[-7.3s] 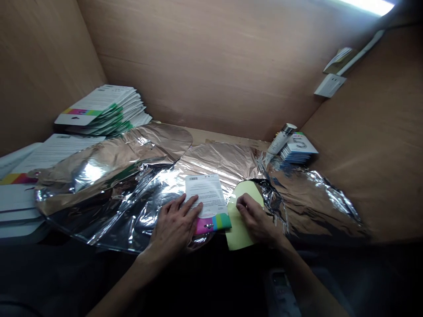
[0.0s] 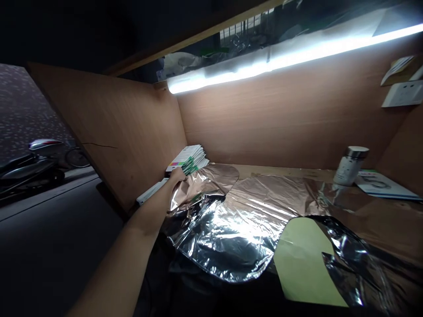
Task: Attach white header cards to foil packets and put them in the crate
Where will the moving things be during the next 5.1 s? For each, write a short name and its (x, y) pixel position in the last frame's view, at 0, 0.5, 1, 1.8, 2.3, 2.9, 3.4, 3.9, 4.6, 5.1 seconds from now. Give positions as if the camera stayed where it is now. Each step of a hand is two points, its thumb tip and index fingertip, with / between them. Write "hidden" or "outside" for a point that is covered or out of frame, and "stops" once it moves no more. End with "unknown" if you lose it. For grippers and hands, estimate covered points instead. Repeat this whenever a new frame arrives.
large silver foil balloon: (241, 216) (240, 218) (241, 219) (249, 222) (254, 226) (254, 222) (262, 218) (257, 222) (250, 228) (241, 215)
left hand: (188, 178)/(184, 175) (192, 174)/(189, 170) (184, 174)/(181, 171) (215, 196)/(221, 186) (222, 204)/(225, 195) (195, 224)/(193, 224) (198, 216)/(193, 215) (171, 213)/(171, 219) (181, 196)/(186, 189) (181, 205)/(185, 183)

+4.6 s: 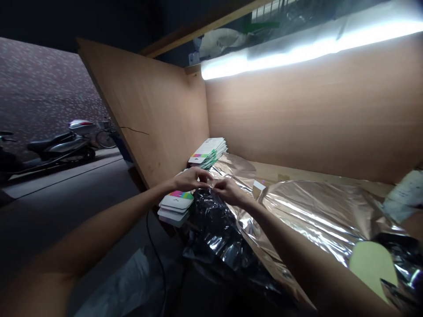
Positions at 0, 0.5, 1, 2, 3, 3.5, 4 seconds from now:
large silver foil balloon: (271, 231) (256, 212) (261, 218) (282, 246) (288, 228) (296, 223) (289, 220)
left hand: (211, 190)/(215, 184) (209, 200)/(212, 177) (284, 176)/(274, 161) (248, 233)/(245, 221) (275, 201)/(271, 202) (292, 180)/(283, 183) (297, 182)/(294, 179)
right hand: (210, 189)/(218, 197) (265, 174)/(263, 181) (271, 238)/(269, 247) (326, 221)/(338, 224) (323, 270)/(320, 273) (363, 189)/(366, 190) (312, 215)/(312, 202)

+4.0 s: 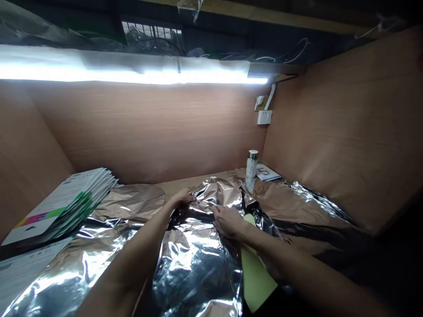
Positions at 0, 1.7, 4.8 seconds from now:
large silver foil balloon: (202, 238) (204, 265) (218, 234)
right hand: (214, 223)/(212, 209) (359, 269)/(352, 267) (242, 209)/(238, 206)

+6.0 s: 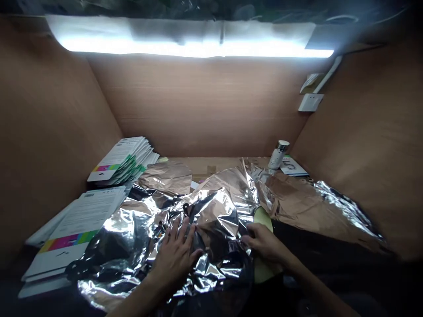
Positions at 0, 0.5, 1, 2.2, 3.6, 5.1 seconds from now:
large silver foil balloon: (215, 238) (218, 236) (214, 237) (218, 227) (228, 208) (218, 212)
left hand: (199, 248)/(194, 225) (220, 226)/(215, 219) (208, 198)/(209, 185) (193, 221)/(191, 228) (227, 213)/(227, 200) (213, 221)/(215, 219)
right hand: (241, 235)/(244, 239) (241, 183)/(241, 174) (238, 205)/(240, 193) (245, 215)/(250, 229) (238, 195)/(239, 189) (232, 214)/(224, 206)

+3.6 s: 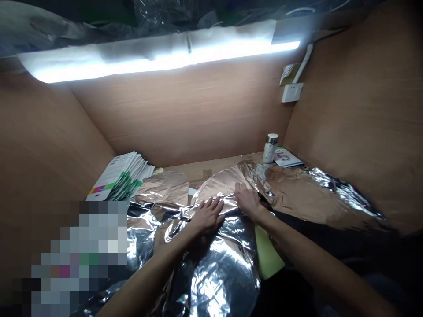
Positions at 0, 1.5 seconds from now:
large silver foil balloon: (226, 210) (210, 217)
left hand: (225, 215)/(224, 201) (205, 226)/(208, 224)
right hand: (234, 195)/(235, 188) (223, 217)/(216, 210)

